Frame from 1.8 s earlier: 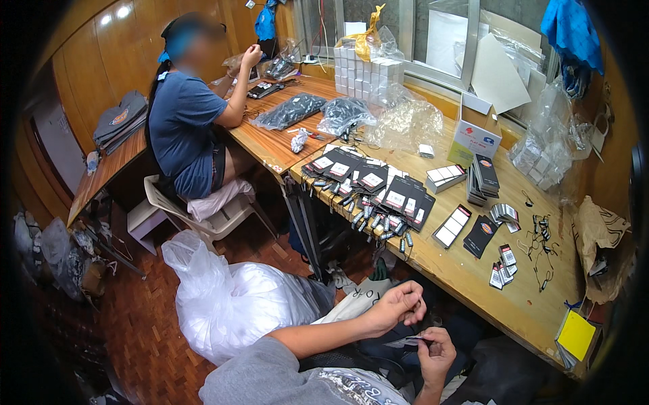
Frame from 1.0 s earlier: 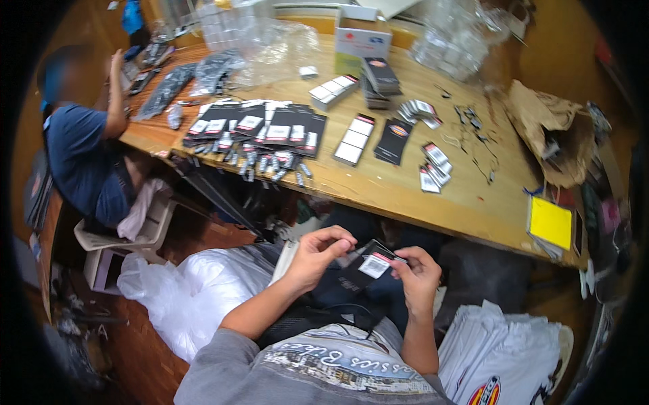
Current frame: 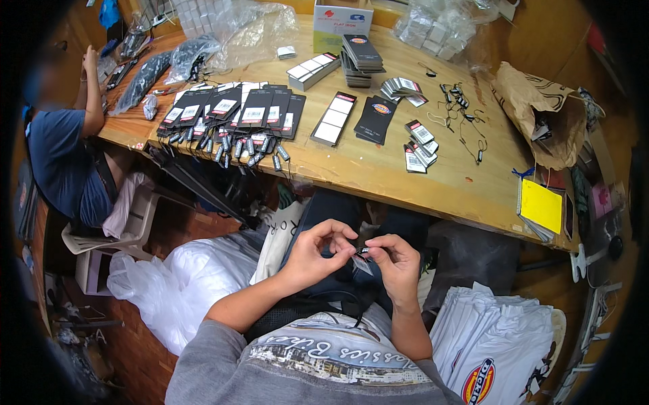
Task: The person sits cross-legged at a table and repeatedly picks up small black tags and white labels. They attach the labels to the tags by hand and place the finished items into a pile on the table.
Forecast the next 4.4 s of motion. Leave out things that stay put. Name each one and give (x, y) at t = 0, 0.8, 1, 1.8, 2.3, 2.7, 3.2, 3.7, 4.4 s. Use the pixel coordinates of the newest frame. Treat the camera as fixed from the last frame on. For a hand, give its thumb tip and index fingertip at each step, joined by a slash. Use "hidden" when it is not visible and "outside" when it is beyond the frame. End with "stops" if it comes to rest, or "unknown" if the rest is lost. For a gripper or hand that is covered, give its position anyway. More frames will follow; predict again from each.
black hang tag set with barcode label and string: (362, 264) (353, 258) (343, 262) (286, 116) (293, 117) stops
black Dickies logo tag: (375, 119) (375, 119) (375, 119) (375, 119) (375, 119) (376, 114) (394, 119) (387, 150) (397, 216)
long tag with white panels: (334, 118) (334, 118) (334, 118) (334, 118) (334, 118) (338, 108) (373, 157) (375, 191) (380, 249)
small white barcode label: (420, 132) (420, 132) (420, 132) (420, 132) (420, 132) (420, 132) (420, 132) (421, 125) (384, 196)
left hand: (352, 252)/(353, 236) (350, 263)/(359, 233) (351, 275)/(362, 249) (263, 126)/(298, 118) (324, 136)/(342, 91) (343, 107)/(344, 74) (383, 100)/(382, 97) (369, 129)/(367, 129) (373, 189)/(366, 189)
right hand: (370, 249)/(369, 243) (366, 253)/(364, 248) (374, 249)/(375, 245) (336, 209)/(333, 192) (368, 128)/(398, 102) (378, 114)/(400, 96) (405, 100)/(411, 98) (421, 121)/(429, 124) (479, 163)/(482, 161)

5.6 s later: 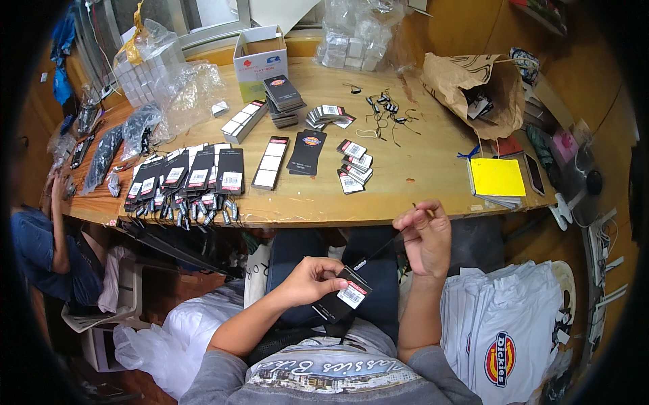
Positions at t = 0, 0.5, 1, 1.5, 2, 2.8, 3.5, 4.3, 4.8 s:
black Dickies logo tag: (340, 298) (330, 274) (320, 257) (321, 257) (326, 263) (333, 257) (332, 260) stops
small white barcode label: (352, 294) (338, 265) (332, 259) (330, 255) (330, 263) (339, 259) (335, 260) (337, 263) (332, 265)
black string with plastic seal: (373, 254) (374, 258) (344, 259) (342, 252) (340, 254) hidden hidden hidden hidden
left hand: (347, 283)/(350, 280) (332, 259)/(325, 259) (326, 261)/(319, 250) (324, 261)/(320, 251) (326, 268)/(332, 255) (323, 267)/(326, 252) (317, 271)/(329, 257) (314, 268)/(322, 257) (316, 273)/(322, 263)
right hand: (417, 213)/(418, 207) (373, 260)/(376, 254) (343, 263)/(346, 262) (342, 261)/(345, 259) (342, 259)/(348, 258) (345, 265)/(351, 260) (347, 264)/(351, 260) (338, 270)/(346, 267) (334, 268)/(343, 264)

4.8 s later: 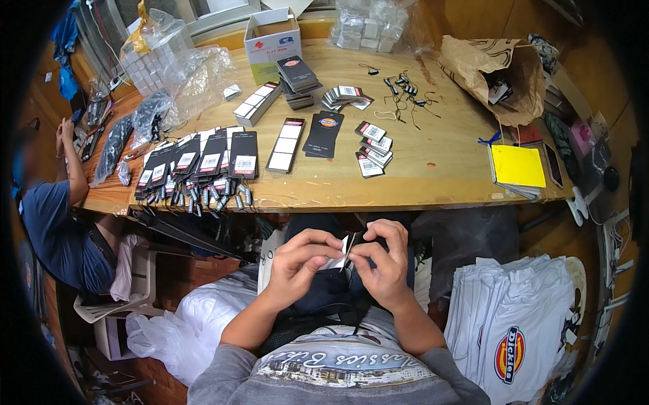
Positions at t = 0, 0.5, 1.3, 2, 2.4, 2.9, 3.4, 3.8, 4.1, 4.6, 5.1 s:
black Dickies logo tag: (349, 250) (337, 263) (337, 270) (348, 257) (330, 271) (351, 266) (351, 256) (328, 275) (316, 280) (222, 150) (219, 153)
long tag with white panels: (336, 260) (333, 267) (339, 261) (343, 256) (327, 274) (327, 277) (326, 281) (325, 283) (312, 276) (228, 150) hidden
small white barcode label: (350, 253) (343, 255) (345, 262) (352, 259) (347, 264) (353, 265) (351, 252) hidden hidden hidden (221, 163)
black string with plastic seal: hidden hidden hidden (357, 251) (363, 262) (358, 258) (355, 262) (351, 263) (364, 245) hidden hidden
left hand: (333, 261)/(339, 250) (340, 253)/(337, 252) (324, 245)/(325, 247) (309, 234)/(312, 220) (309, 235)/(308, 227) (344, 256)/(344, 246) (347, 262)/(346, 240) (349, 263)/(344, 239) (322, 276)/(327, 263) (215, 139)/(226, 136) (220, 156)/(229, 151)
right hand: (351, 256)/(361, 252) (345, 263)/(354, 256) (345, 274)/(351, 266) (366, 263)/(364, 249) (371, 267)/(369, 253) (367, 256)/(369, 249) (364, 261)/(366, 255) (357, 262)/(360, 255) (369, 245)/(374, 238) (280, 245)/(272, 235) (284, 265)/(275, 259)

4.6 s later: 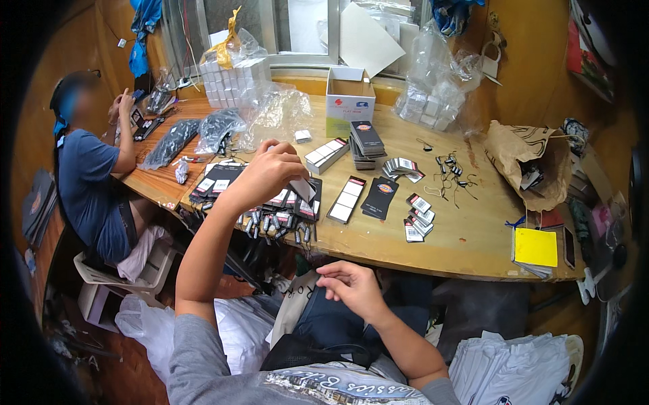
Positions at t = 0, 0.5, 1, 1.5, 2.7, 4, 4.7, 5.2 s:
black Dickies logo tag: (298, 188) (286, 188) (282, 188) stops
black Dickies logo tag: (379, 197) (379, 197) (379, 197) (390, 184) (393, 233) (396, 237) (396, 236) (392, 234)
long tag with white panels: (347, 199) (347, 199) (347, 199) (353, 199) (391, 262) stops
small white barcode label: (419, 204) (419, 204) hidden hidden (424, 194) (398, 223) (397, 223) (391, 220)
black string with plastic seal: hidden hidden hidden hidden hidden (453, 208) (464, 227) (463, 209)
left hand: (292, 177)/(302, 177) (286, 191)/(295, 189) (336, 207)/(354, 171) (362, 181)/(360, 164) (383, 214)/(382, 201) stops
right hand: (325, 281)/(320, 271) (321, 299)/(315, 292) (371, 206)/(395, 181) (398, 173)/(406, 165) (424, 193)/(428, 193) (447, 275)/(449, 258) (460, 220)/(472, 216) (459, 215)/(461, 213)

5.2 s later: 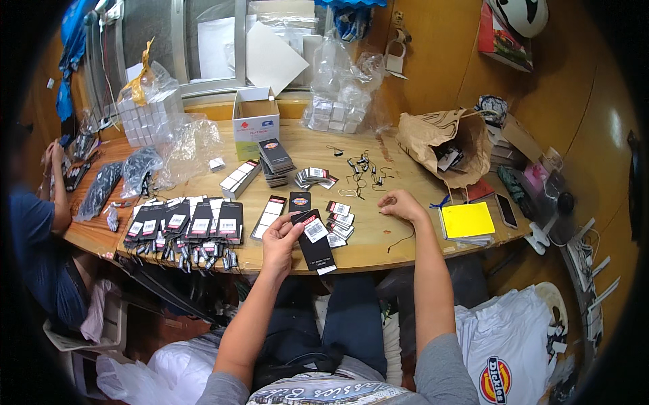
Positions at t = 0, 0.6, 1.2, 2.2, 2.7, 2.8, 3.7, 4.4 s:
black Dickies logo tag: (314, 242) (318, 259) (322, 277) (331, 276) (331, 276) (332, 277) (332, 276) (340, 280)
long tag with white panels: (324, 267) (317, 286) (320, 279) hidden hidden hidden hidden hidden
small white barcode label: (314, 229) (325, 253) (331, 275) (337, 276) (337, 280) (337, 279) (336, 276) (342, 280)
black string with plastic seal: (387, 204) (358, 249) (339, 277) hidden hidden hidden hidden hidden
left hand: (307, 225)/(304, 213) (313, 247)/(308, 241) (321, 280)/(314, 273) (327, 281)/(329, 273) (316, 282)/(318, 269) (315, 282)/(316, 271) (321, 283)/(319, 277) (324, 292)/(333, 283)
right hand: (386, 210)/(387, 208) (368, 247)/(369, 240) (337, 281)/(342, 279) (339, 281)/(342, 283) (342, 283)/(346, 284) (338, 284)/(343, 284) (339, 281)/(343, 278) (343, 283)/(343, 286)

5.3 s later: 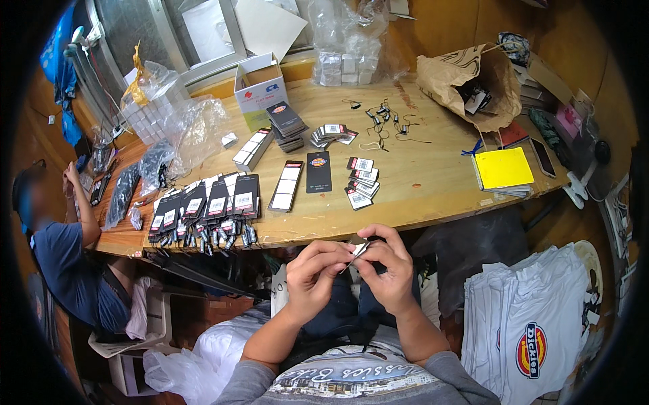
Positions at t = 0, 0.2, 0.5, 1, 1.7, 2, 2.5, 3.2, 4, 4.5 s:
black Dickies logo tag: (358, 250) (352, 257) (344, 257) (344, 265) (339, 265) (337, 268) (350, 267) (346, 276) (305, 326) (291, 287)
long tag with white panels: (358, 250) (350, 257) (343, 257) (312, 266) (335, 264) (332, 273) (336, 276) (342, 279) hidden hidden
small white barcode label: (360, 251) (355, 256) (347, 256) (344, 265) (345, 259) (344, 263) hidden hidden (318, 317) (295, 290)
black string with plastic seal: hidden hidden hidden (362, 261) (363, 260) (365, 260) (361, 262) (359, 269) (360, 287) hidden
left hand: (343, 261)/(349, 255) (344, 259)/(348, 252) (338, 251)/(339, 253) (300, 240)/(300, 244) (295, 236)/(302, 238) (318, 247)/(325, 237) (351, 268)/(346, 253) (355, 271)/(349, 249) (334, 315)/(364, 297) (266, 279)/(263, 275)
right hand: (356, 260)/(360, 256) (355, 263)/(360, 257) (347, 267)/(354, 261) (368, 263)/(367, 259) (366, 261)/(363, 258) (371, 258)/(363, 250) (372, 253)/(367, 254) (362, 259)/(360, 262) (363, 275)/(361, 279) (338, 323)/(331, 321)

